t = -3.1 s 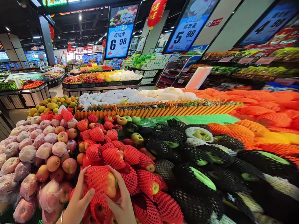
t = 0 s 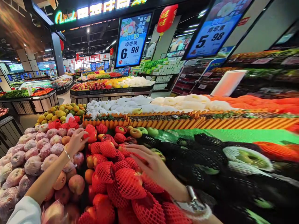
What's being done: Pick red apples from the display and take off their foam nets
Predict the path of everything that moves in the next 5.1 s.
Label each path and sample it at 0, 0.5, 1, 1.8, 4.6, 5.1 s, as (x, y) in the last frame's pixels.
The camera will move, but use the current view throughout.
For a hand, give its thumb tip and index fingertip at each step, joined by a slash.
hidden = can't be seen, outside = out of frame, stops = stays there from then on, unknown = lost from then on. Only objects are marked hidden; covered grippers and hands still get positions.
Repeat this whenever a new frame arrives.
red foam net: (91, 133) (108, 209) outside outside hidden hidden
yellow-green apple: hidden hidden hidden hidden (139, 196) outside
left hand: (88, 137)/(88, 135) (115, 204)/(106, 197) (108, 209)/(102, 199) outside/(111, 210) (129, 197)/(131, 165) outside/(99, 205)
right hand: (132, 156)/(124, 150) (119, 214)/(123, 216) outside outside unknown

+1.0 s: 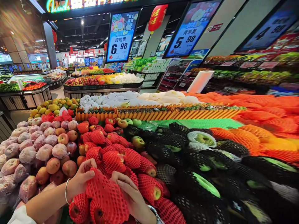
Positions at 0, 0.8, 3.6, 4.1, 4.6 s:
red foam net: (107, 196) (110, 192) hidden hidden (98, 199)
yellow-green apple: hidden hidden (116, 158) (87, 193) (97, 198)
left hand: (95, 174)/(91, 172) (91, 190)/(98, 177) (110, 162)/(113, 142) (81, 198)/(89, 176) (92, 198)/(98, 180)
right hand: (119, 184)/(114, 189) (119, 198)/(108, 188) unknown

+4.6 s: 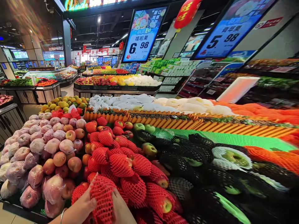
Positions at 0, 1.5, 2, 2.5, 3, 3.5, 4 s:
red foam net: (103, 197) (99, 177) (134, 135) (132, 134) hidden hidden hidden
yellow-green apple: (102, 196) (99, 177) (134, 135) (132, 134) hidden hidden hidden
red foam net: hidden hidden (75, 113) (75, 113) (69, 111) (106, 139) (124, 172)
left hand: (98, 194)/(104, 179) (79, 182)/(86, 172) (54, 163)/(60, 159) (72, 118)/(74, 116) (76, 113)/(76, 113) (100, 144)/(102, 137) (117, 168)/(111, 174)
right hand: (105, 208)/(99, 188) (99, 185)/(100, 163) (134, 136)/(138, 134) unknown

